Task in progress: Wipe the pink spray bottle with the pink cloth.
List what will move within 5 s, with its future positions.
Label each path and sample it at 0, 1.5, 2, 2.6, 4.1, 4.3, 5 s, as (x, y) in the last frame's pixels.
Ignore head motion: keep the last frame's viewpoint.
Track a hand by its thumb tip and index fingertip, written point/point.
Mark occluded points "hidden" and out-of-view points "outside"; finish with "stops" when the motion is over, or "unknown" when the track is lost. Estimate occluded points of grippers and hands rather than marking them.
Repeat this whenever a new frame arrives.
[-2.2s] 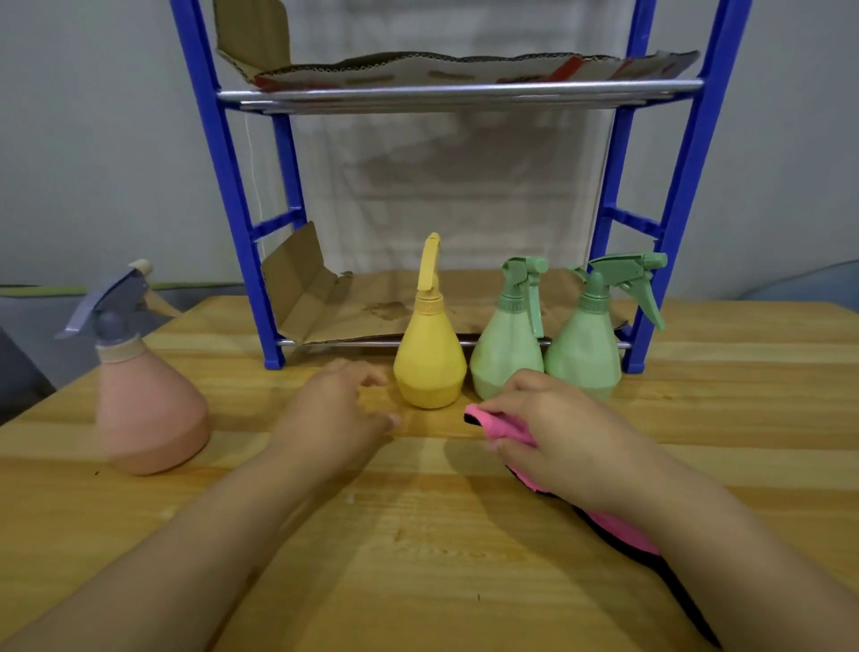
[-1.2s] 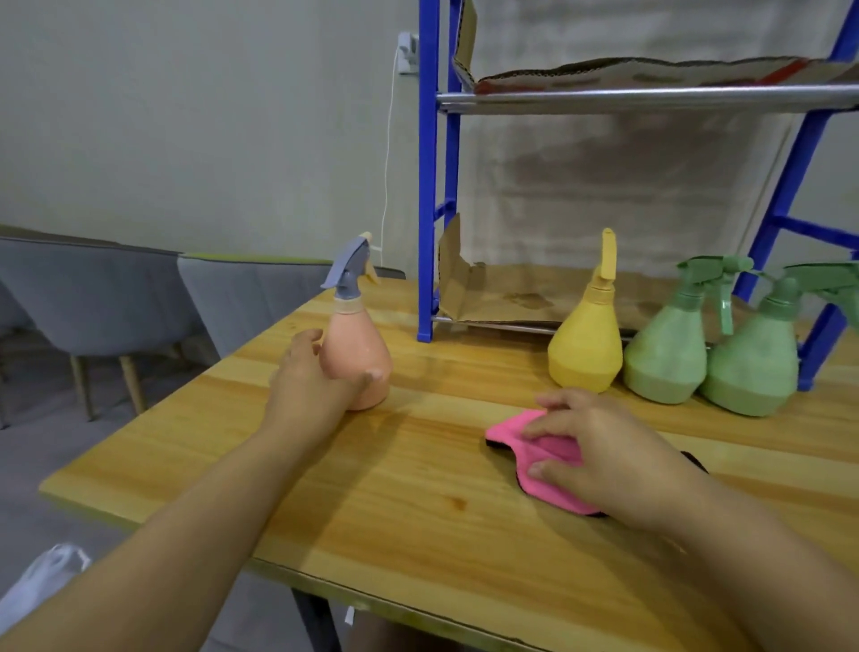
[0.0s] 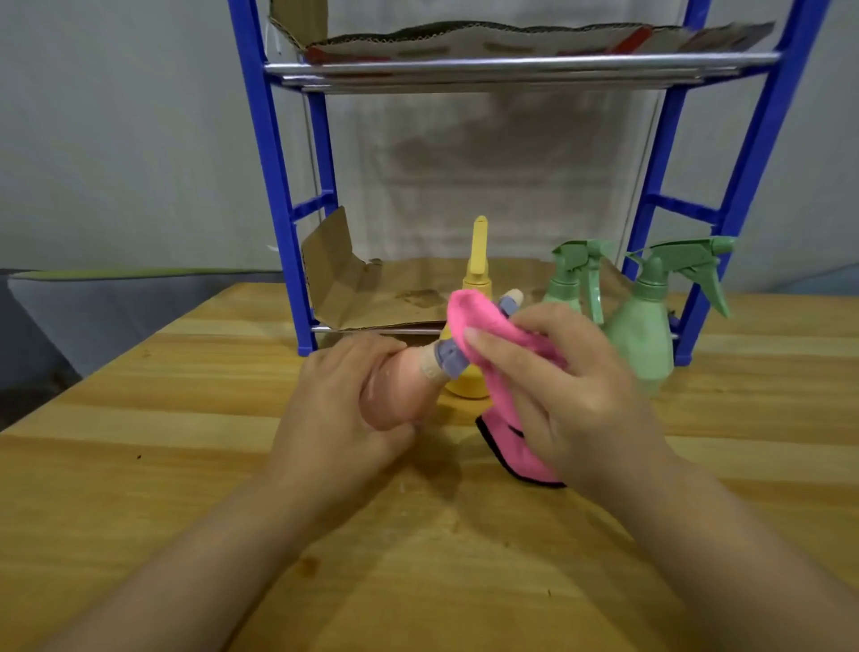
pink spray bottle: (408, 376) (428, 424) (441, 428) (444, 424) (430, 403) (453, 455) (454, 468)
pink cloth with black trim: (507, 397) (475, 394) (528, 404) (535, 405) (503, 401) (478, 383) (500, 401)
left hand: (420, 434)/(413, 350) (451, 471)/(449, 379) (424, 405)/(406, 299) (433, 308)/(446, 286) (392, 278)/(405, 261) (401, 287)/(418, 268) (423, 315)/(452, 296)
right hand: (478, 355)/(472, 322) (478, 365)/(467, 319) (542, 339)/(551, 289) (539, 341)/(551, 297) (474, 334)/(491, 285) (455, 323)/(470, 279) (494, 336)/(505, 292)

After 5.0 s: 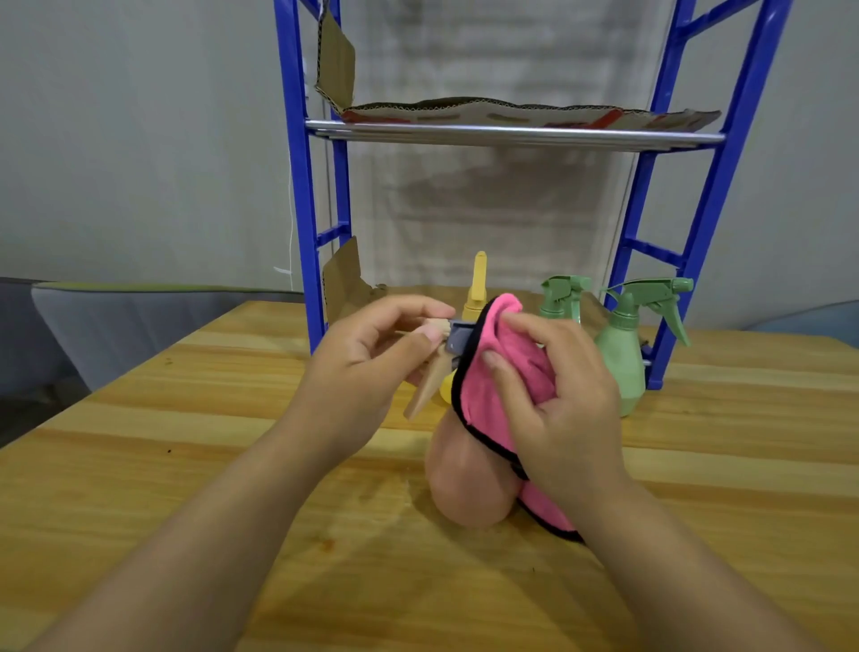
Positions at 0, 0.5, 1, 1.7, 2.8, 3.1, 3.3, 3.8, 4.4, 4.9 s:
pink spray bottle: (462, 446) (470, 449) (489, 443) (481, 441) (499, 345) (525, 365) (517, 358) (534, 353) (526, 351) (535, 348)
pink cloth with black trim: (497, 401) (510, 418) (550, 438) (536, 465) (539, 385) (565, 454) (550, 455) (560, 471) (560, 459) (562, 461)
left hand: (441, 328)/(463, 315) (462, 331)/(469, 316) (462, 335)/(465, 303) (495, 461)/(474, 412) (509, 367)/(500, 330) (523, 392)/(507, 349) (511, 380)/(489, 351) (515, 375)/(509, 350) (519, 394)/(508, 351) (545, 401)/(513, 338)
right hand: (493, 348)/(503, 314) (504, 358)/(507, 330) (549, 374)/(560, 348) (520, 434)/(522, 386) (536, 369)/(545, 306) (571, 358)/(548, 316) (554, 365)/(553, 314) (577, 356)/(557, 316) (572, 365)/(562, 311) (577, 359)/(570, 308)

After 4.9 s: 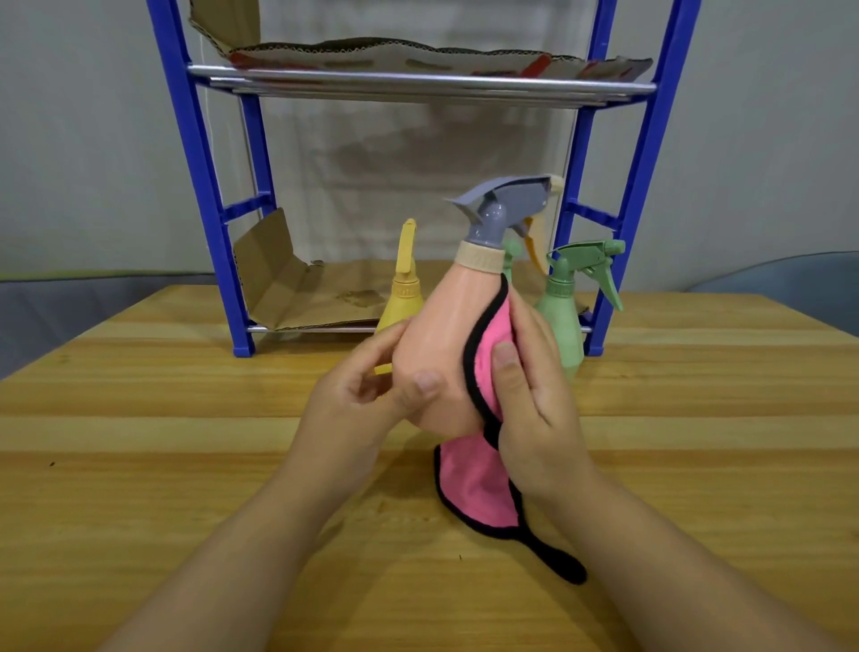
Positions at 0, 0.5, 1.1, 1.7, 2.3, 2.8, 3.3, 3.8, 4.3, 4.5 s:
pink spray bottle: (450, 323) (439, 319) (458, 310) (449, 301) (443, 318) (435, 319) (432, 317) (438, 300) (429, 305) (430, 293)
left hand: (457, 381)/(427, 312) (450, 378)/(415, 301) (401, 339)/(410, 296) (417, 356)/(433, 325) (432, 380)/(429, 314) (452, 397)/(440, 317) (443, 377)/(426, 314) (447, 362)/(418, 293) (433, 371)/(421, 316) (429, 351)/(398, 313)
right hand: (494, 333)/(491, 276) (486, 331)/(485, 280) (503, 321)/(482, 273) (508, 314)/(483, 273) (493, 329)/(479, 274) (481, 333)/(485, 271) (473, 340)/(483, 271) (483, 334)/(489, 275) (488, 321)/(460, 291) (503, 325)/(476, 291)

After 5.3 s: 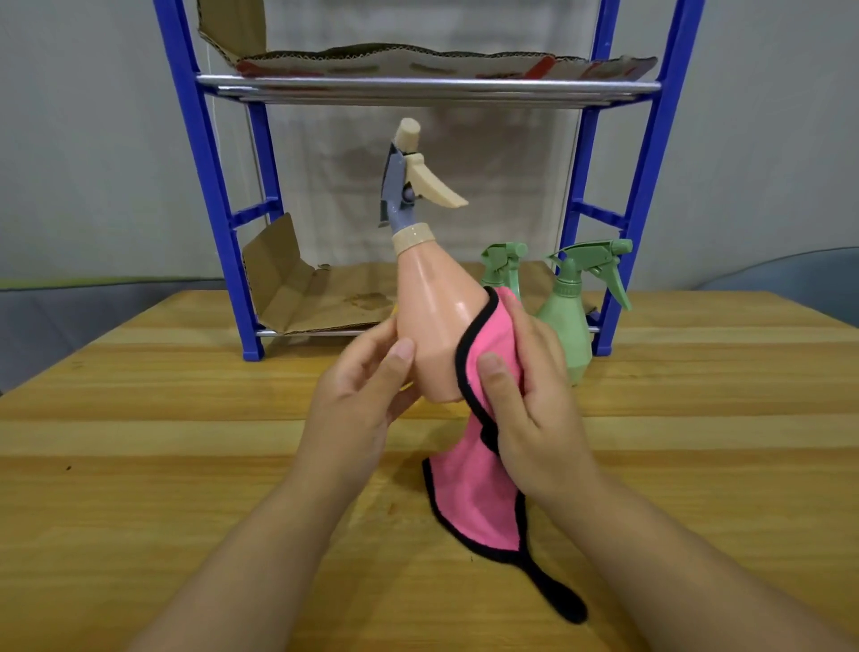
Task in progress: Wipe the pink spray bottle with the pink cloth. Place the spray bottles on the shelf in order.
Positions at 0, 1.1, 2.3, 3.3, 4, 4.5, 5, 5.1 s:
pink spray bottle: (435, 296) (425, 303) (322, 358) (344, 325) stops
pink cloth with black trim: (481, 444) (483, 465) (500, 501) (519, 465) (701, 460) outside (848, 240) (810, 329)
left hand: (410, 348)/(416, 309) (432, 371)/(421, 322) (345, 390)/(300, 340) (411, 398)/(381, 372) (698, 405)/(675, 377) outside outside (857, 328)/outside
right hand: (485, 343)/(496, 282) (513, 324)/(469, 320) (442, 422)/(433, 387) (504, 439)/(515, 367) (766, 394)/(794, 330) outside outside outside

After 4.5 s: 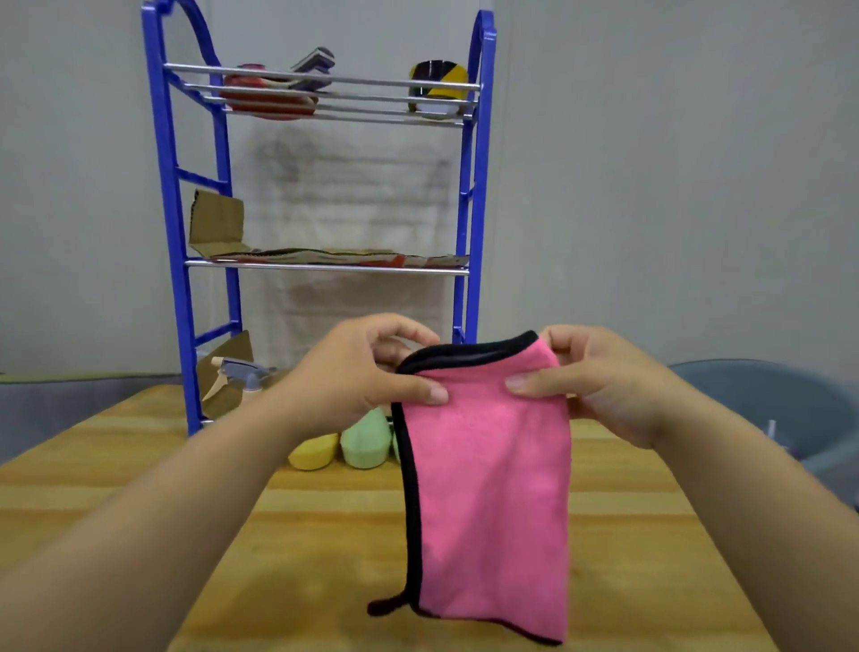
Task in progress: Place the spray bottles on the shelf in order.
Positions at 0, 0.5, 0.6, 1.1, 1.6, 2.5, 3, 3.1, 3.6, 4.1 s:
pink cloth with black trim: (486, 484) (520, 375) (527, 425) (511, 528) stops
green spray bottle: (366, 437) (366, 437) (366, 437) (366, 437) (366, 437) (370, 430) (371, 441) (372, 444) (372, 440) (322, 270)
green spray bottle: (396, 448) (396, 448) (396, 448) (396, 448) (396, 448) (406, 358) (404, 374) (405, 380) (411, 403) (385, 257)
left hand: (447, 400)/(445, 350) (492, 365)/(500, 360) (495, 427)/(502, 424) (480, 480)/(476, 468) (380, 452)/(376, 443) (369, 437)/(354, 396) (370, 442)/(358, 413) (376, 445)/(363, 410) (383, 439)/(373, 403) (337, 283)/(322, 239)
right hand: (510, 399)/(509, 371) (545, 371)/(573, 364) (549, 438)/(578, 429) (544, 490)/(558, 471) (461, 473)/(469, 457) (425, 443)/(430, 409) (430, 437)/(437, 416) (427, 439)/(436, 404) (412, 434)/(420, 415) (396, 281)/(411, 258)

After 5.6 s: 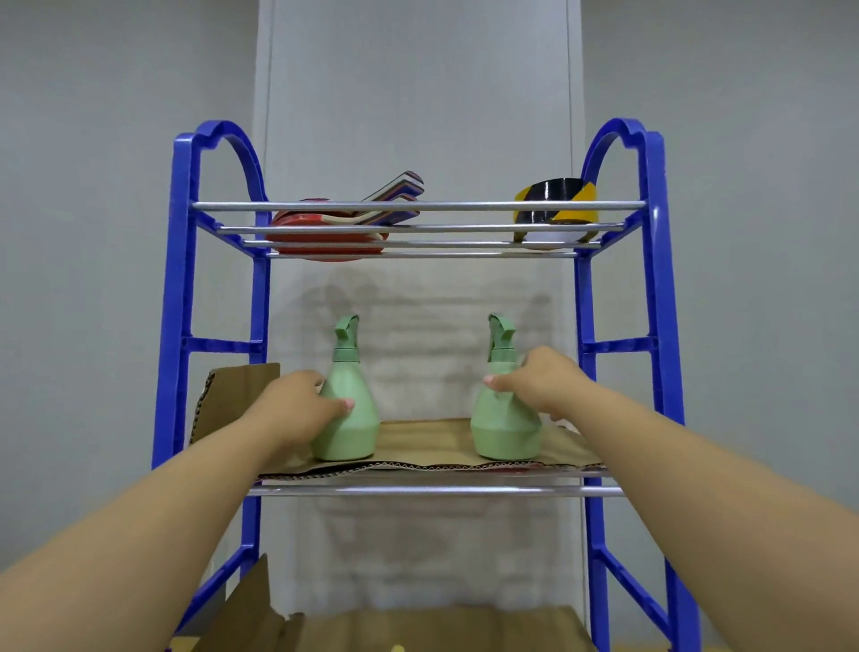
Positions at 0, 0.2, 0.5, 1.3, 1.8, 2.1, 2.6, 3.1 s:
yellow spray bottle: (397, 648) (397, 648) (397, 648) (397, 648) outside outside outside outside
left hand: (353, 399)/(335, 396) (343, 404)/(323, 406) (342, 478)/(325, 482) outside outside outside outside outside/(317, 627)
right hand: (485, 376)/(516, 389) (511, 380)/(529, 383) (498, 444)/(514, 435) outside outside outside outside outside/(502, 645)

